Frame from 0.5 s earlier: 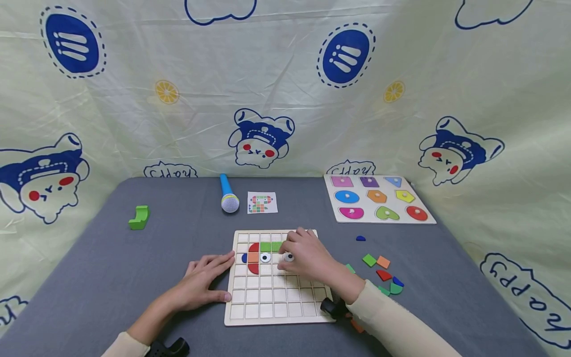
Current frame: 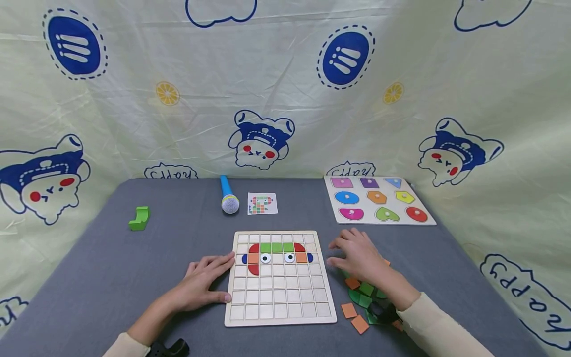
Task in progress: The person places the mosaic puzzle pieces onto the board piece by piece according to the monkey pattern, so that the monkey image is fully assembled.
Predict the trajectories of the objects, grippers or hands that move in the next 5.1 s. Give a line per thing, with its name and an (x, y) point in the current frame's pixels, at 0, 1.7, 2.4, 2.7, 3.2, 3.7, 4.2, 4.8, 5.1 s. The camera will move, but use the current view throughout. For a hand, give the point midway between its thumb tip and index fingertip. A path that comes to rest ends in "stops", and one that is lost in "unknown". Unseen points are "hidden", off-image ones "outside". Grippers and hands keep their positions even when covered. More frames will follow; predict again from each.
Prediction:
light green square tile: hidden (370, 260) (352, 255) (332, 255) (289, 262) (270, 268) (265, 269) stops
right hand: (338, 255) (381, 261) (364, 256) (344, 257) (303, 263) (284, 267) (279, 269) stops

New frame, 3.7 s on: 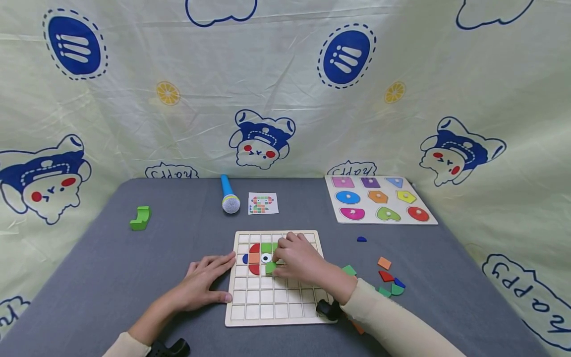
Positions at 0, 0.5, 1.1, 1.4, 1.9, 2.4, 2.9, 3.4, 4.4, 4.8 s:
right hand: (284, 267) (280, 269) (279, 269) (279, 269) (286, 263) (318, 259) (352, 259) (363, 267) (360, 269) (352, 268)

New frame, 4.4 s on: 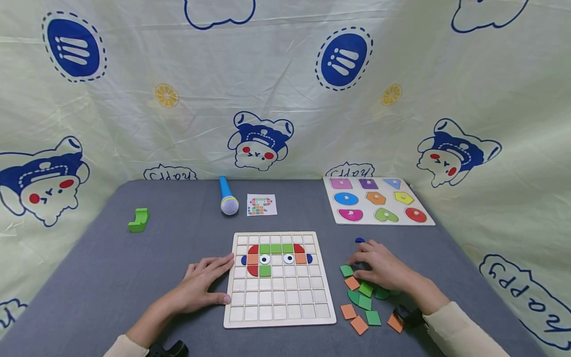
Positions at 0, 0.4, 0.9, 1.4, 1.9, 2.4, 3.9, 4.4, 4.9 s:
teal green square tile: (346, 271) (338, 268) (311, 270) (293, 269) stops
right hand: (358, 269) (351, 269) (325, 269) (308, 267) (306, 267) (306, 268) (315, 264) (348, 263) (384, 266)

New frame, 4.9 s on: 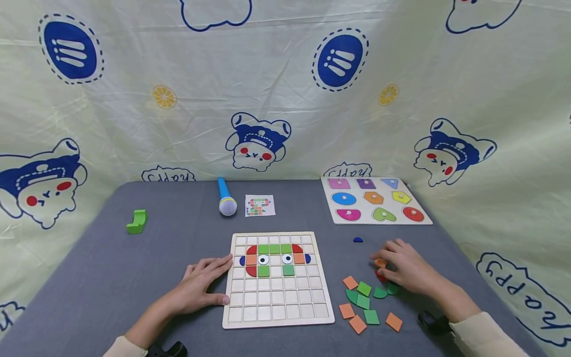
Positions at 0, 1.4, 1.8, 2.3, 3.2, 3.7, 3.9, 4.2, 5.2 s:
red quarter-circle tile: (381, 277) (371, 277) (342, 274) (312, 271) (299, 270) stops
right hand: (382, 265) (378, 277) (349, 274) (320, 272) (309, 267) (305, 269) (306, 269) (307, 269) (353, 271)

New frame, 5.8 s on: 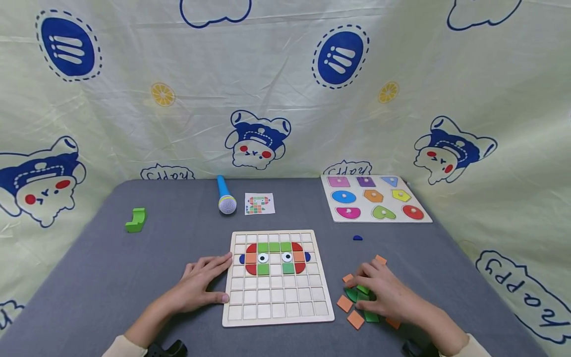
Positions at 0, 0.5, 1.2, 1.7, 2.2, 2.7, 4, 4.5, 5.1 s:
green quarter-circle tile: (351, 294) (351, 294) (342, 287) (302, 278) (263, 281) (251, 282) stops
right hand: (357, 295) (356, 292) (348, 285) (312, 276) (276, 278) (263, 280) (262, 281) (281, 272) (331, 275)

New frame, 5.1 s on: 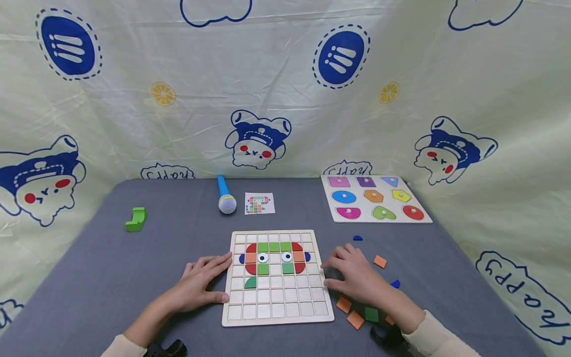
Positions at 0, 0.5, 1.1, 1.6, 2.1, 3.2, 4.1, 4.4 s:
orange square tile: (350, 280) (350, 280) (351, 279) (351, 280) (337, 279) (267, 280) stops
right hand: (331, 275) (351, 280) (359, 278) (361, 278) (347, 279) (281, 277) stops

